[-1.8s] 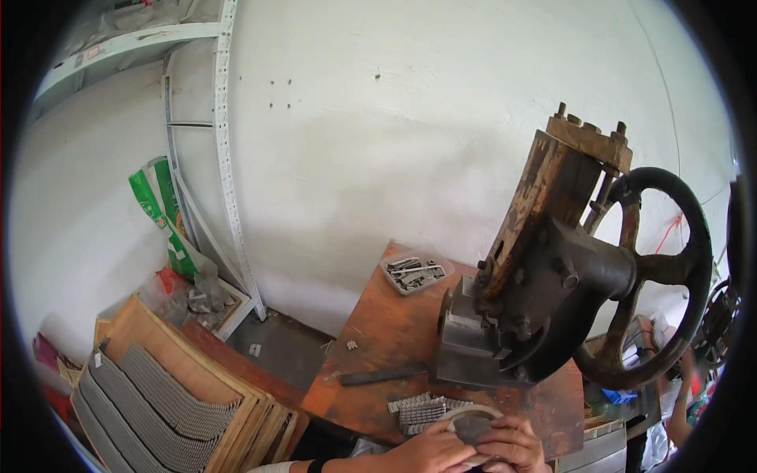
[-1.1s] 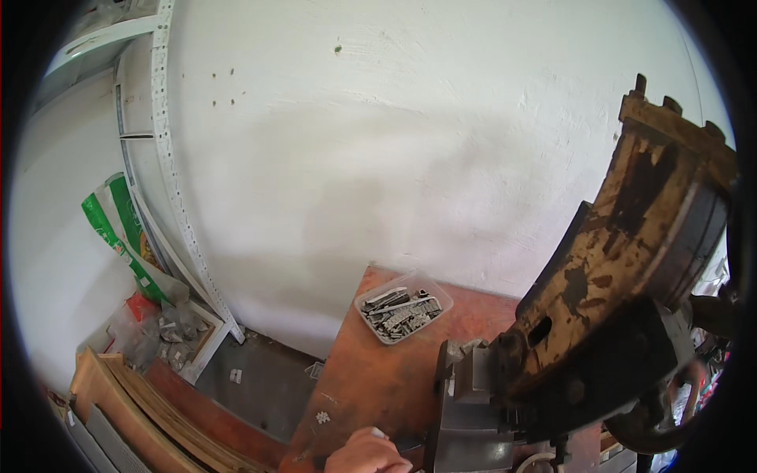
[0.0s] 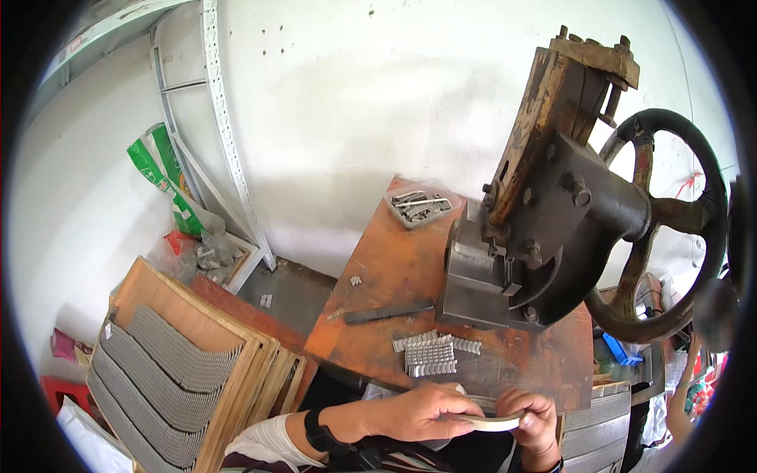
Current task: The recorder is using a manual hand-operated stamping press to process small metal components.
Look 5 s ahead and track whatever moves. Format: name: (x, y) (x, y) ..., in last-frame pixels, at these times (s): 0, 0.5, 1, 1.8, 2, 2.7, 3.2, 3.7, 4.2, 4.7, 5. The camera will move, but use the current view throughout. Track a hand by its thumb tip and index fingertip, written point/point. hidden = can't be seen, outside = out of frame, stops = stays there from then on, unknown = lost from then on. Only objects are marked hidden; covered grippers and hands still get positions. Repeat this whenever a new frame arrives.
roll of masking tape: (485, 415) (504, 400) (510, 413) (508, 418) (509, 423) (513, 429) (510, 424) (506, 420) stops
left hand: (463, 428)/(475, 417) (478, 413)/(491, 412) (492, 438)/(501, 428) (490, 439)/(506, 426) (488, 442)/(504, 429) (491, 448)/(507, 436) (497, 448)/(513, 431) (491, 439)/(501, 425) (490, 436)/(501, 423) (492, 427)/(505, 413) (490, 429)/(503, 417)
right hand: (524, 418)/(506, 418) (530, 405)/(529, 380) (523, 426)/(531, 404) (525, 432)/(520, 422) (527, 436)/(523, 426) (526, 444)/(522, 431) (516, 442)/(514, 429) (514, 438)/(514, 423) (503, 439)/(507, 428) (518, 433)/(519, 419) (508, 431)/(508, 417)

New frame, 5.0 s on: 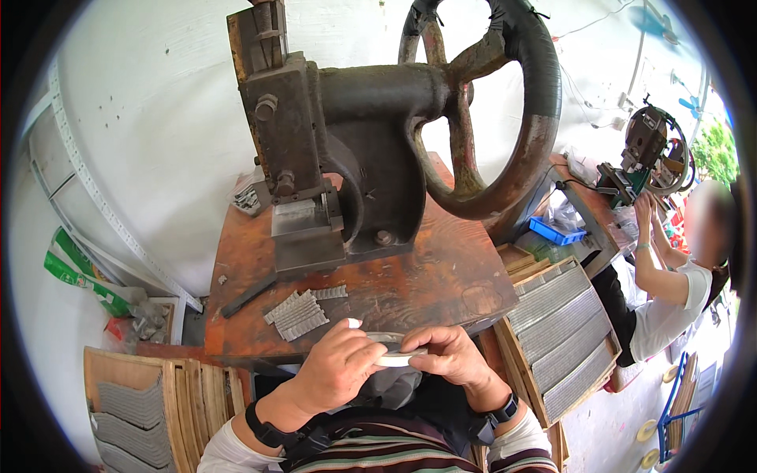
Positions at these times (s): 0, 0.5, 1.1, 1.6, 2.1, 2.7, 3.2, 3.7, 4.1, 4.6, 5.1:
roll of masking tape: (390, 350) (396, 354) (388, 349) (387, 355) (395, 351) (387, 351) (396, 352) (398, 355) (394, 357) (381, 349) (377, 339)
left hand: (382, 367)/(383, 351) (382, 366)/(379, 347) (378, 367)/(381, 354) (388, 374)/(388, 354) (383, 366)/(383, 349) (360, 370)/(371, 342) (362, 375)/(377, 348) (385, 374)/(393, 355) (389, 380)/(389, 358) (391, 374)/(388, 355) (386, 365)/(383, 346)
right hand: (410, 363)/(402, 349) (422, 363)/(415, 347) (405, 365)/(400, 350) (401, 366)/(399, 344) (433, 362)/(424, 340) (413, 359)/(412, 343) (421, 355)/(420, 339) (418, 367)/(419, 340) (411, 373)/(410, 350) (402, 361)/(399, 354) (409, 347)/(405, 335)

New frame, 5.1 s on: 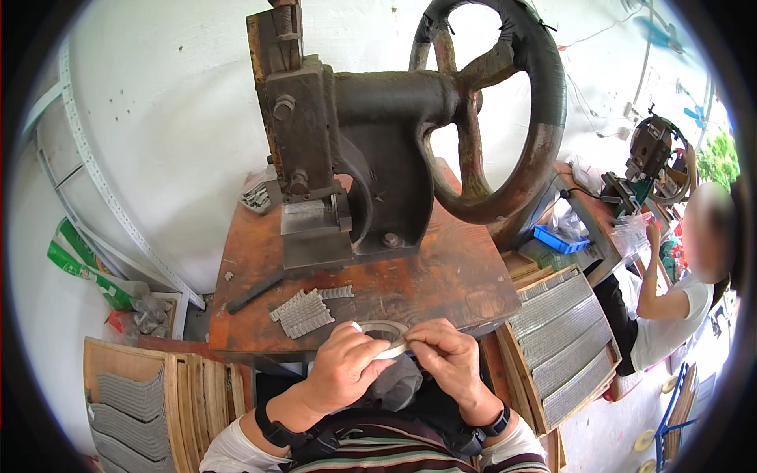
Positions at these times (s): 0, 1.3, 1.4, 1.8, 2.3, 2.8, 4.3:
roll of masking tape: (381, 339) (382, 349) (378, 336) (371, 301) (373, 321) (359, 316) (354, 313)
left hand: (389, 365)/(387, 346) (382, 348)/(385, 331) (383, 328)/(375, 304) (395, 339)/(390, 327) (401, 351)/(393, 341) (390, 347)/(381, 341) (378, 344)/(373, 333)
right hand: (412, 349)/(409, 336) (413, 366)/(403, 349) (406, 361)/(401, 341) (415, 332)/(415, 321) (407, 337)/(409, 329) (398, 335)/(400, 319) (400, 339)/(402, 326)

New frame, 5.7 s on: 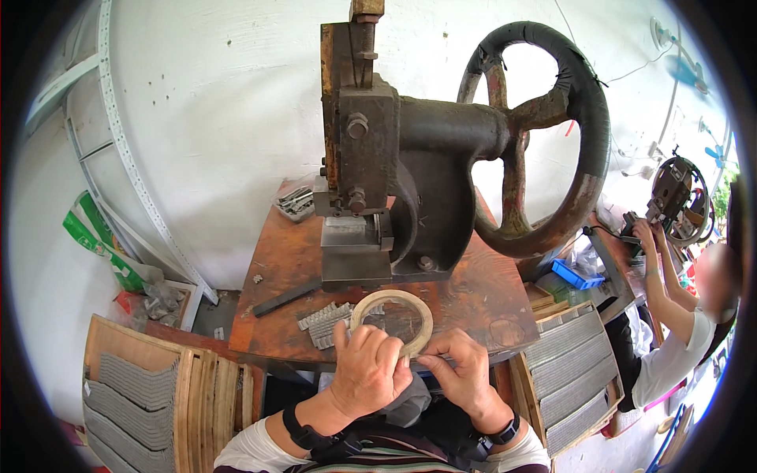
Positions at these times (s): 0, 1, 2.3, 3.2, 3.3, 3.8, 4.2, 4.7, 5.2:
roll of masking tape: (392, 325) (420, 341) (417, 347) (417, 336) stops
left hand: (401, 361)/(398, 347) (425, 380)/(430, 353) (426, 381)/(429, 357) (428, 369)/(431, 350) stops
right hand: (417, 361)/(426, 353) (440, 376)/(448, 365) (437, 367)/(440, 360) (445, 358)/(459, 342) (457, 347)/(473, 326) (440, 358)/(447, 351) (441, 356)/(449, 355) (443, 354)/(450, 356) (437, 361)/(445, 350)

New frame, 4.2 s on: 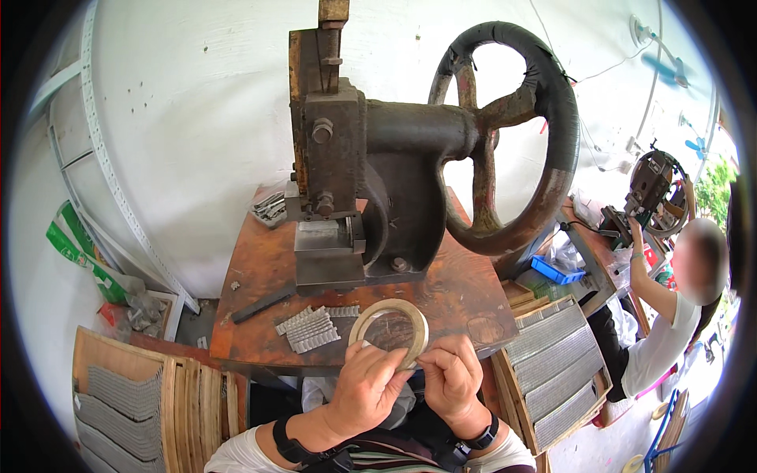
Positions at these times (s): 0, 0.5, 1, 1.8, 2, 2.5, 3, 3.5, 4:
roll of masking tape: (388, 335) (388, 335) (389, 334) (382, 332) (379, 335) (390, 348) (389, 350) (384, 338) (393, 342)
left hand: (409, 372)/(406, 352) (409, 367)/(406, 349) (408, 367)/(406, 347) (403, 365)/(401, 348) (401, 366)/(400, 349) (399, 368)/(398, 361) (392, 366)/(391, 360) (388, 353)/(386, 346) (390, 354)/(385, 343)
right hand: (416, 355)/(425, 354) (419, 353)/(426, 355) (413, 361)/(420, 349) (414, 366)/(421, 351) (413, 365)/(417, 354) (417, 364)/(423, 356) (410, 365)/(417, 357) (404, 359)/(412, 356) (422, 386)/(433, 383)

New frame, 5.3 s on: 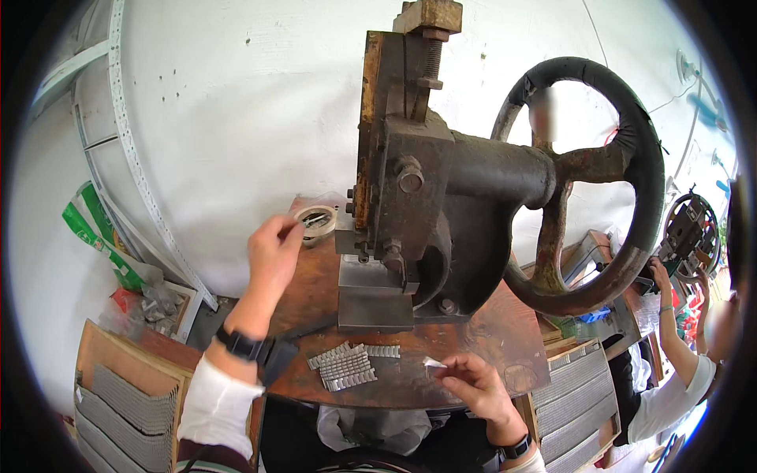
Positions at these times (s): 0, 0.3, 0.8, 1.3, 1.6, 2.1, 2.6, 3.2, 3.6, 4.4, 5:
small strip of tape: (433, 363) (411, 376) (413, 378) (397, 351) (381, 266) (395, 300) (391, 296) hidden hidden hidden hidden
left hand: (299, 228)/(299, 226) (396, 382)/(391, 364) (407, 382)/(404, 376) (386, 355)/(383, 353) (373, 267)/(368, 265) (381, 307)/(382, 303) (377, 300)/(378, 295) (381, 299)/(372, 272) (395, 296)/(388, 263) (398, 297)/(394, 264) (401, 303)/(398, 267)
right hand: (443, 381)/(441, 365) (426, 392)/(420, 376) (425, 396)/(424, 377) (429, 379)/(430, 349) (418, 377)/(419, 357) (417, 327)/(420, 307) (404, 298)/(402, 294) (403, 291)/(404, 264) (408, 292)/(414, 258) (412, 293)/(413, 274) (414, 295)/(416, 272)

